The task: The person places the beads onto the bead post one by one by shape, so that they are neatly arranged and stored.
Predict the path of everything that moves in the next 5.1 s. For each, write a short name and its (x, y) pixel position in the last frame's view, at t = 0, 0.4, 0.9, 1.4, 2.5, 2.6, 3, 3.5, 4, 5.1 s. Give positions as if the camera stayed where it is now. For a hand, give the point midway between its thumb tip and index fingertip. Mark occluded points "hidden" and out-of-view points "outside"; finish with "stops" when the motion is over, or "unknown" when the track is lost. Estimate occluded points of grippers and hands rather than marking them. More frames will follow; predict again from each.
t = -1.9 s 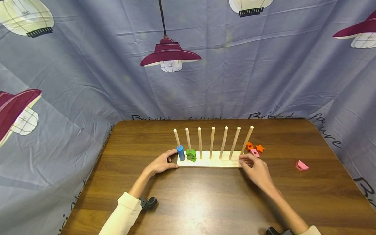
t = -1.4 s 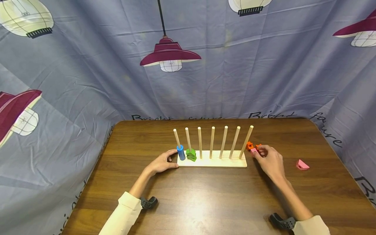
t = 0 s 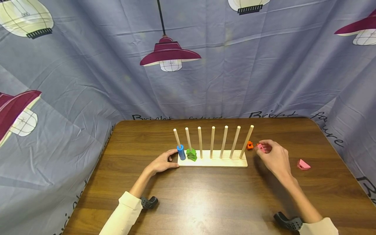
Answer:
pink trapezoid bead: (261, 148) (268, 138) (245, 133) (205, 125) (200, 137) (200, 143) (201, 154) (201, 156) stops
right hand: (263, 146) (273, 138) (250, 134) (210, 127) (206, 139) (206, 144) (206, 155) (207, 156) (239, 161) (302, 160)

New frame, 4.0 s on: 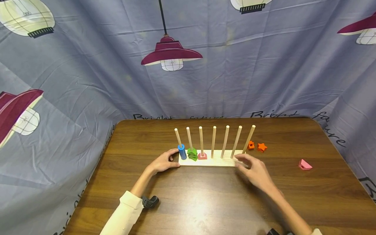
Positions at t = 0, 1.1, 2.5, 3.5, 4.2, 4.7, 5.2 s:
pink trapezoid bead: (305, 165) (303, 161) (216, 138) (200, 127) (202, 150) (202, 154) (203, 155)
right hand: (240, 161) (303, 160) (217, 138) (202, 128) (205, 150) (206, 155) (209, 156)

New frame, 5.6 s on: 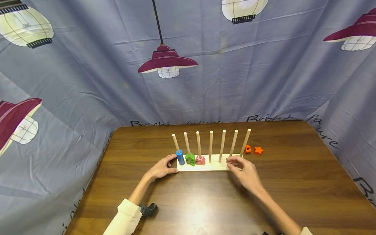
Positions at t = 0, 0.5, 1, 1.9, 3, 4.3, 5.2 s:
orange star bead: (258, 151) (258, 151) (259, 149) (267, 140) (217, 130) (216, 129) (210, 153)
right hand: (231, 163) (266, 151) (262, 149) (268, 141) (217, 131) (216, 130) (214, 154)

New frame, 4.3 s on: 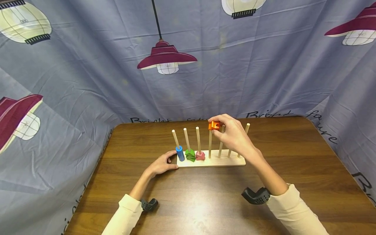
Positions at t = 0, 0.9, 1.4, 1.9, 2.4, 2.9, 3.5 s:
orange star bead: (215, 126) (210, 149) (210, 156) stops
orange star bead: (247, 145) (247, 145) (247, 145) (247, 145) (250, 141) (264, 124) (216, 122)
right hand: (215, 126) (213, 150) (219, 156) (256, 150) (252, 141) (266, 124) (219, 123)

